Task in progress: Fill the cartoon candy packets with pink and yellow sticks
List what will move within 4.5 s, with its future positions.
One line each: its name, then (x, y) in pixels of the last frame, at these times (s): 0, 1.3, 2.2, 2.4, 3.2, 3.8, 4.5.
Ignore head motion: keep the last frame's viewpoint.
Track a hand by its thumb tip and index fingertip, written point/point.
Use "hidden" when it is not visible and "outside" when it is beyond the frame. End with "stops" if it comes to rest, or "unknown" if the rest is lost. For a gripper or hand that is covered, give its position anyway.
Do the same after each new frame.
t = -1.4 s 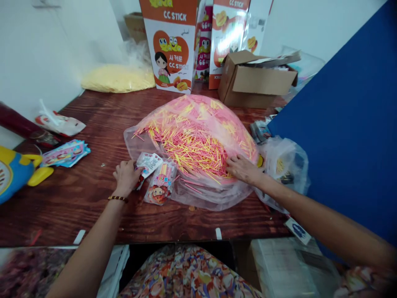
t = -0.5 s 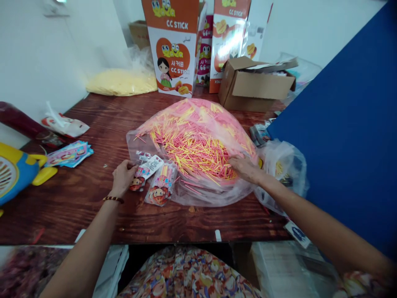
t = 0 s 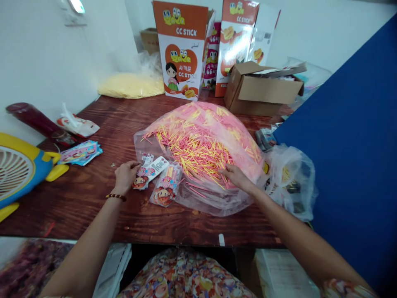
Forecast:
cartoon candy packet: (143, 172) (139, 174) (173, 214) (172, 216) (175, 218) (178, 218) (180, 219)
bunch of pink and yellow sticks: (224, 171) (205, 186) (209, 183) (202, 183) (205, 185) (193, 188) (196, 183)
left hand: (140, 165)/(141, 165) (133, 164)/(137, 161) (179, 195)/(175, 198) (177, 201)/(173, 204) (180, 204)/(177, 206) (186, 202)/(183, 206) (187, 205)/(186, 212)
right hand: (216, 170)/(226, 174) (201, 188)/(198, 188) (206, 183)/(204, 186) (202, 184)/(199, 186) (205, 188)/(201, 188) (192, 194)/(188, 194) (195, 188)/(193, 190)

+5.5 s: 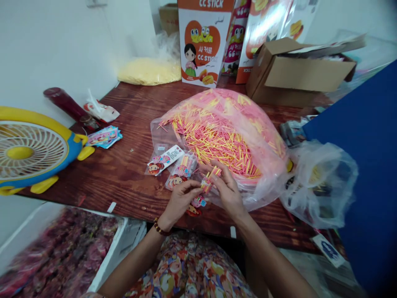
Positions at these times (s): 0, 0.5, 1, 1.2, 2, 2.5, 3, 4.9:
cartoon candy packet filled with sticks: (182, 171) (182, 171) (182, 171) (182, 171) (181, 176) (180, 181) (137, 209) hidden
cartoon candy packet: (198, 200) (200, 192) (186, 190) (181, 171) (184, 172) (181, 178) (145, 204) hidden
bunch of pink and yellow sticks: (212, 176) (207, 180) (189, 180) (183, 163) (187, 166) (184, 174) (146, 201) hidden
left hand: (202, 188)/(203, 189) (200, 181)/(203, 182) (183, 177)/(187, 177) (177, 164)/(178, 160) (186, 172)/(185, 167) (183, 182)/(181, 170) (149, 211)/(144, 185) unknown
right hand: (212, 175)/(207, 163) (214, 183)/(211, 182) (198, 174)/(199, 180) (191, 160)/(192, 164) (185, 175)/(188, 172) (184, 185)/(187, 176) (153, 210)/(156, 196) (172, 149)/(172, 149)

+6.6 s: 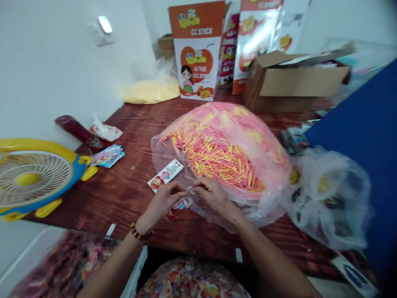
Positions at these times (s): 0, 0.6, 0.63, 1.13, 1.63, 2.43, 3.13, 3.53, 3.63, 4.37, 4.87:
cartoon candy packet: (181, 204) (195, 208) (195, 209) (199, 210) (199, 211) (195, 212) (195, 210) (192, 210) (191, 210) stops
bunch of mostly pink sticks: hidden hidden hidden hidden hidden (251, 175) (249, 176) (253, 172) (252, 172) (216, 192) (213, 195)
left hand: (187, 192)/(185, 195) (201, 198)/(201, 204) (202, 199)/(201, 204) (203, 201)/(203, 207) (202, 202)/(204, 207) (199, 201)/(199, 206) (199, 201)/(199, 205) (196, 200)/(197, 203) (195, 200)/(196, 202) (188, 198)/(189, 197) (190, 199)/(191, 198)
right hand: (194, 187)/(192, 190) (249, 175)/(246, 181) (254, 176)/(251, 181) (254, 170)/(257, 171) (251, 174)/(250, 172) (252, 172)/(253, 173) (249, 179)/(246, 177) (250, 171)/(249, 175) (249, 171)/(247, 175) (214, 196)/(213, 193) (215, 198)/(212, 198)

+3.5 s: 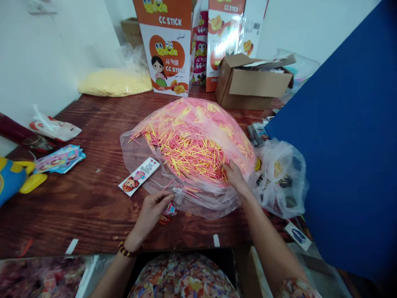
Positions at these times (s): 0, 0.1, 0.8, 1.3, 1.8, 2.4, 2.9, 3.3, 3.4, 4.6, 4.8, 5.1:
cartoon candy packet: (170, 207) (169, 207) (164, 207) (166, 206) (183, 200) (169, 188) (222, 176) (278, 182) (264, 170) (171, 208) (172, 207) (173, 202)
bunch of mostly pink sticks: (226, 164) (224, 163) (194, 186) (191, 189) (195, 193) (186, 189) hidden hidden hidden (189, 177) (188, 179) (183, 180)
left hand: (173, 197)/(174, 200) (172, 197)/(173, 199) (165, 196)/(166, 195) (167, 197)/(168, 196) (187, 195)/(191, 194) (170, 178)/(170, 177) (232, 166)/(231, 164) (301, 175)/(292, 178) (283, 162)/(279, 162) (171, 199)/(174, 199) (171, 197)/(174, 197) (173, 193)/(175, 191)
right hand: (223, 163)/(222, 167) (221, 163)/(220, 167) (192, 190)/(190, 188) (192, 192)/(190, 193) (188, 196)/(180, 196) (190, 194)/(183, 191) unknown

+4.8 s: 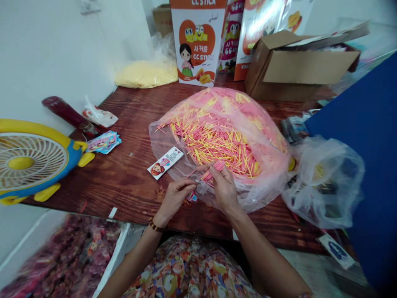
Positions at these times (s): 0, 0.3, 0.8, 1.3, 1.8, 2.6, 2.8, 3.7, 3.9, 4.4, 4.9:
cartoon candy packet: (194, 195) (194, 191) (189, 181) (185, 184) (186, 186) stops
bunch of mostly pink sticks: (213, 171) (207, 170) (195, 174) (191, 173) (190, 177) stops
bunch of pink and yellow sticks: hidden hidden hidden hidden hidden hidden hidden (254, 162) (249, 164) (230, 173) (228, 175)
left hand: (195, 185)/(197, 186) (197, 181)/(198, 180) (190, 173)/(194, 172) (192, 180)/(192, 173) (190, 184)/(189, 181) (180, 163)/(179, 157) (170, 158)/(165, 154) (166, 153)/(166, 155) (167, 153)/(168, 151) (176, 155)/(171, 155) (167, 151)/(166, 154)
right hand: (211, 167)/(204, 168) (203, 169)/(200, 157) (204, 171)/(202, 172) (200, 167)/(203, 170) (221, 168)/(219, 172) (252, 168)/(256, 168) (253, 169)/(254, 169) (252, 162)/(255, 168) (245, 165)/(246, 170) (228, 175)/(230, 181) (226, 178)/(222, 180)

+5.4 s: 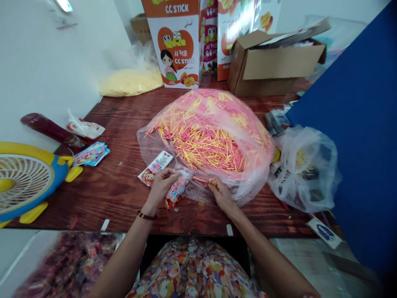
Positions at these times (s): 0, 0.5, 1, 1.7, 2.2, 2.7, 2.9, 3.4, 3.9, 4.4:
cartoon candy packet: (177, 189) (181, 204) (183, 202) (185, 197) (171, 191) (176, 190) (175, 189) (171, 191) stops
bunch of pink and yellow sticks: (207, 181) (199, 174) (211, 165) (192, 180) (175, 181) stops
left hand: (180, 174)/(177, 177) (192, 184)/(187, 191) (191, 186)/(190, 192) (190, 180)/(192, 181) (168, 178)/(172, 178) (175, 176)/(178, 176) (176, 175)/(178, 171) (164, 156)/(160, 154) (158, 154)/(158, 155) (156, 153)/(156, 155)
right hand: (208, 184)/(207, 186) (199, 178)/(195, 178) (205, 163)/(204, 166) (196, 169)/(191, 157) (220, 163)/(216, 163) (242, 160)/(245, 158) (239, 160)/(244, 158) (239, 157)/(243, 156) (239, 159)/(237, 157) (240, 157)/(241, 159)

